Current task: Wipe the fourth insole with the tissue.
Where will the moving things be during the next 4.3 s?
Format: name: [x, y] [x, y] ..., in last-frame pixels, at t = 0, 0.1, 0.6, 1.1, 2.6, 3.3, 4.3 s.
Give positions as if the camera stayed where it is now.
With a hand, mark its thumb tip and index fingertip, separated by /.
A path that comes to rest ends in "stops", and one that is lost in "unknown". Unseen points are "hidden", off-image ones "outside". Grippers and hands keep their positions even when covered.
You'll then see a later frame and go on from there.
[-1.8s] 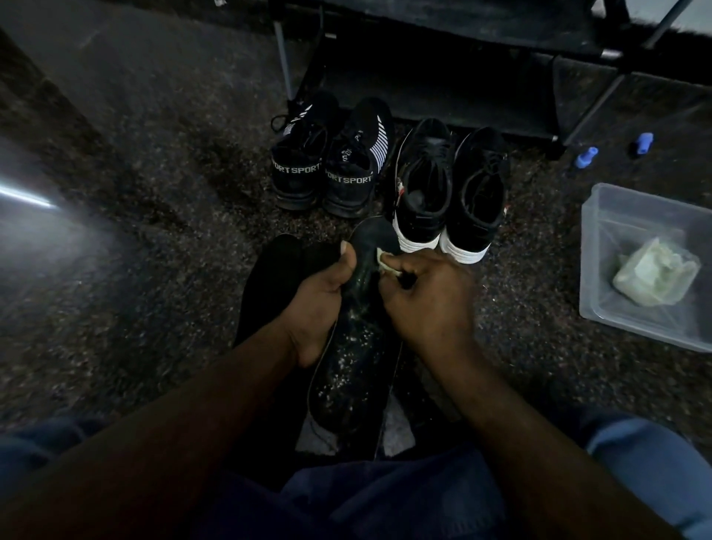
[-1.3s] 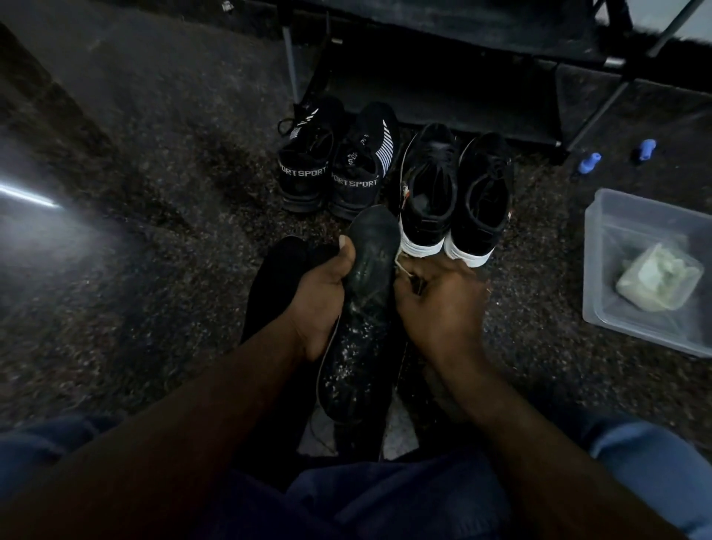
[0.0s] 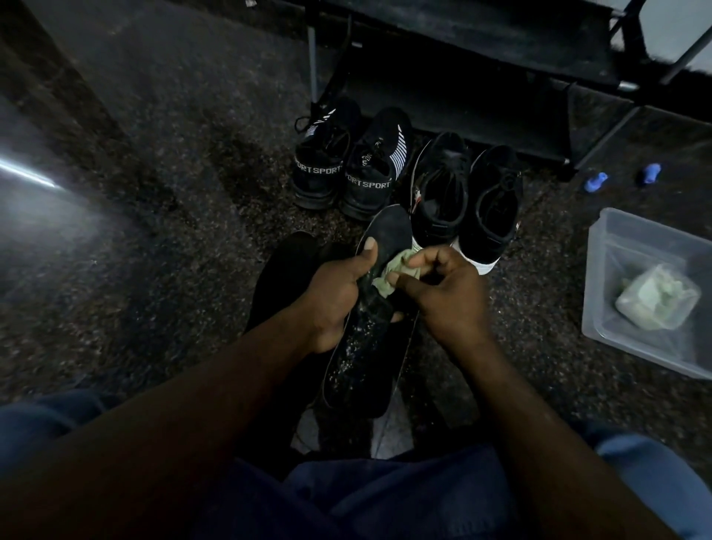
black insole: [367, 312] [366, 316] [370, 316] [367, 317] [365, 310] [381, 302] [369, 288]
crumpled pale green tissue: [395, 272] [398, 271] [415, 252] [370, 275] [371, 267] [393, 228] [374, 229]
left hand: [376, 242]/[404, 267] [377, 245]/[406, 270] [381, 250]/[407, 272] [364, 236]/[396, 267] [360, 233]/[395, 258] [361, 228]/[398, 247] [357, 215]/[389, 231]
right hand: [393, 274]/[410, 262] [391, 279]/[410, 251] [422, 255]/[430, 239] [378, 283]/[373, 278] [379, 276]/[380, 247] [398, 239]/[396, 225] [382, 247]/[373, 230]

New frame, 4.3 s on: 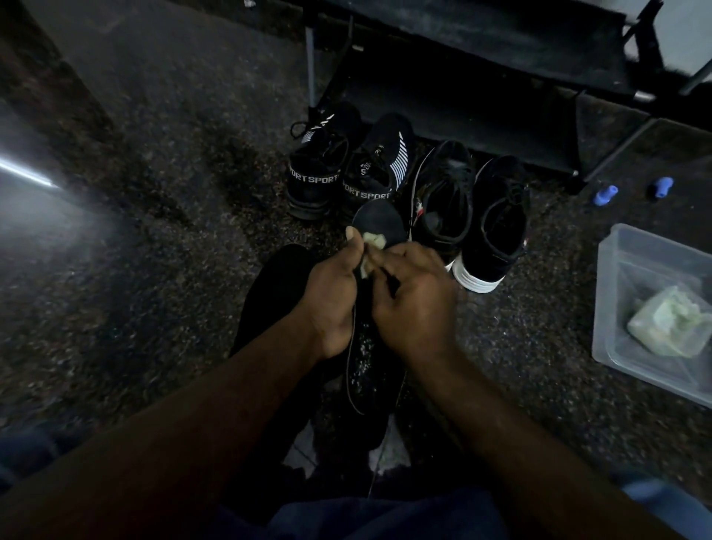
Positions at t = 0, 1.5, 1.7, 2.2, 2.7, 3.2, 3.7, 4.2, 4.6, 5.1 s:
black insole: [365, 310] [377, 306] [385, 314] [388, 333] [398, 347] [403, 351] [403, 336] [398, 347] [402, 337] [395, 312]
crumpled pale green tissue: [372, 246] [419, 247] [408, 247] [397, 249] [400, 245] [405, 241] [400, 238] [376, 254] [396, 241] [433, 232]
left hand: [354, 231]/[388, 248] [378, 249]/[394, 252] [387, 283]/[398, 252] [381, 299]/[404, 262] [384, 308]/[411, 261] [393, 311]/[418, 267] [388, 303]/[415, 251] [389, 300]/[418, 262] [390, 304]/[413, 251] [381, 280]/[393, 244]
right hand: [380, 266]/[370, 247] [425, 245]/[418, 230] [419, 248]/[413, 237] [413, 259]/[406, 228] [408, 257]/[402, 229] [419, 240]/[411, 233] [413, 241]/[404, 234] [390, 260]/[377, 252] [405, 246]/[399, 239] [440, 237]/[436, 224]

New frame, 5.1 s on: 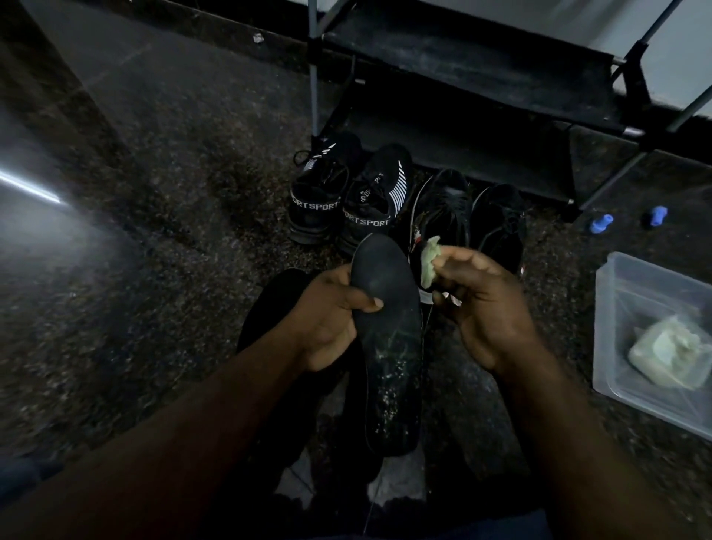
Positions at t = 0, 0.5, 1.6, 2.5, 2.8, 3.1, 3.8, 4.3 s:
black insole: [392, 341] [386, 339] [398, 343] [398, 342] [391, 325] [388, 341] [386, 362] [380, 368]
crumpled pale green tissue: [429, 262] [414, 272] [405, 261] [401, 258] [461, 248] [454, 255] [424, 255] [401, 267]
left hand: [378, 308]/[391, 272] [387, 311]/[399, 281] [397, 314]/[417, 278] [396, 314]/[416, 274] [386, 301]/[402, 265] [378, 260]/[407, 260] [385, 282]/[398, 265] [384, 288]/[400, 272]
right hand: [436, 267]/[433, 254] [419, 270]/[418, 265] [415, 267]/[411, 263] [414, 265]/[409, 262] [465, 252]/[460, 239] [464, 258]/[460, 239] [424, 258]/[432, 237] [408, 265]/[403, 259]

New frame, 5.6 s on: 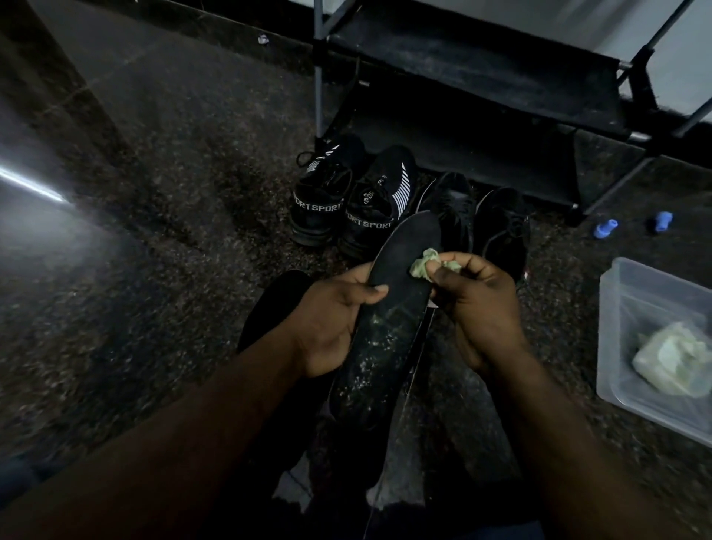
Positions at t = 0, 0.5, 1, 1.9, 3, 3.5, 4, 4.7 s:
black insole: [387, 321] [386, 338] [372, 331] [387, 339] [387, 343] [386, 342] [374, 329] [374, 291]
crumpled pale green tissue: [428, 265] [413, 258] [376, 300] [407, 271] [395, 277] [404, 279] [409, 292] [402, 297]
left hand: [381, 289]/[404, 271] [392, 315]/[416, 282] [371, 313]/[405, 277] [382, 326]/[416, 287] [373, 331]/[406, 295] [368, 334]/[402, 304] [349, 322]/[378, 278] [367, 300]/[385, 279]
right hand: [429, 266]/[431, 262] [426, 260]/[420, 238] [386, 306]/[374, 294] [414, 273]/[409, 262] [401, 280]/[396, 271] [406, 276]/[403, 272] [414, 298]/[408, 287] [402, 296]/[400, 289]

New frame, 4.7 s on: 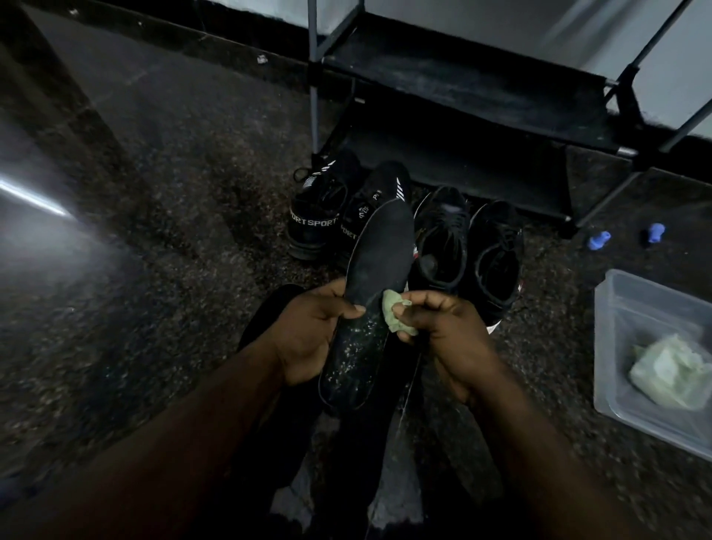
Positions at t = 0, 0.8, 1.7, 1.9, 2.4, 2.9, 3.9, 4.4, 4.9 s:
black insole: [368, 306] [358, 325] [377, 324] [357, 331] [364, 317] [357, 298] [351, 308] [342, 315] [362, 318]
crumpled pale green tissue: [396, 312] [375, 309] [405, 294] [357, 315] [393, 298] [345, 318] [370, 320] [360, 344] [380, 317]
left hand: [361, 316]/[380, 294] [341, 271]/[386, 296] [355, 278]/[400, 298] [344, 269]/[385, 302] [340, 259]/[386, 284] [326, 258]/[388, 284] [318, 251]/[401, 281] [307, 252]/[394, 285] [337, 267]/[400, 287]
right hand: [396, 311]/[394, 304] [375, 314]/[374, 309] [408, 299]/[409, 300] [364, 327]/[361, 324] [396, 302]/[394, 302] [350, 325]/[342, 325] [377, 321]/[370, 302] [369, 342]/[361, 324] [389, 315]/[385, 293]

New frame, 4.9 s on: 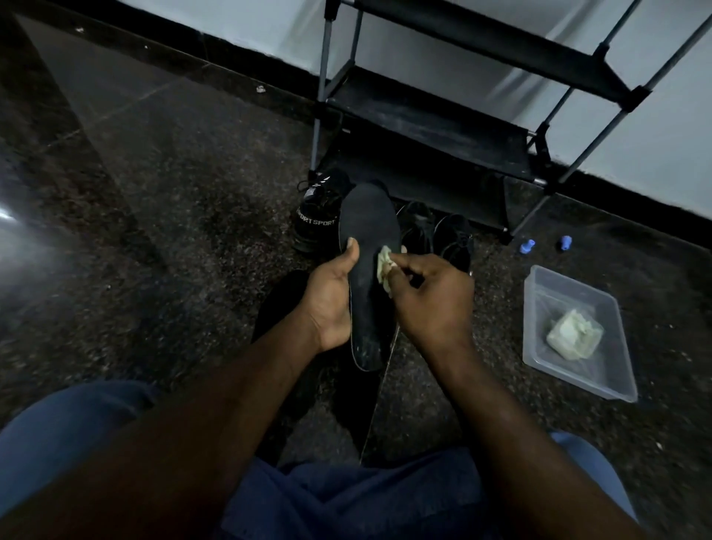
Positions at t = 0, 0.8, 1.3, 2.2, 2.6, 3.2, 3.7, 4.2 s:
black insole: [368, 277] [352, 281] [360, 279] [341, 279] [347, 282] stops
crumpled pale green tissue: [385, 268] [353, 255] [364, 230] [334, 267] [343, 237] [355, 243] [360, 241] [380, 250]
left hand: [354, 240]/[393, 258] [325, 221]/[383, 239] [337, 217]/[387, 231] [314, 219]/[370, 233] [330, 224]/[376, 240] [326, 226]/[374, 238] [332, 226]/[375, 242] [326, 223]/[371, 242]
right hand: [392, 265]/[388, 254] [358, 267]/[349, 257] [369, 227]/[363, 218] [342, 285]/[331, 273] [350, 252]/[340, 243] [362, 260]/[353, 242] [370, 249]/[358, 233] [387, 254]/[376, 238]

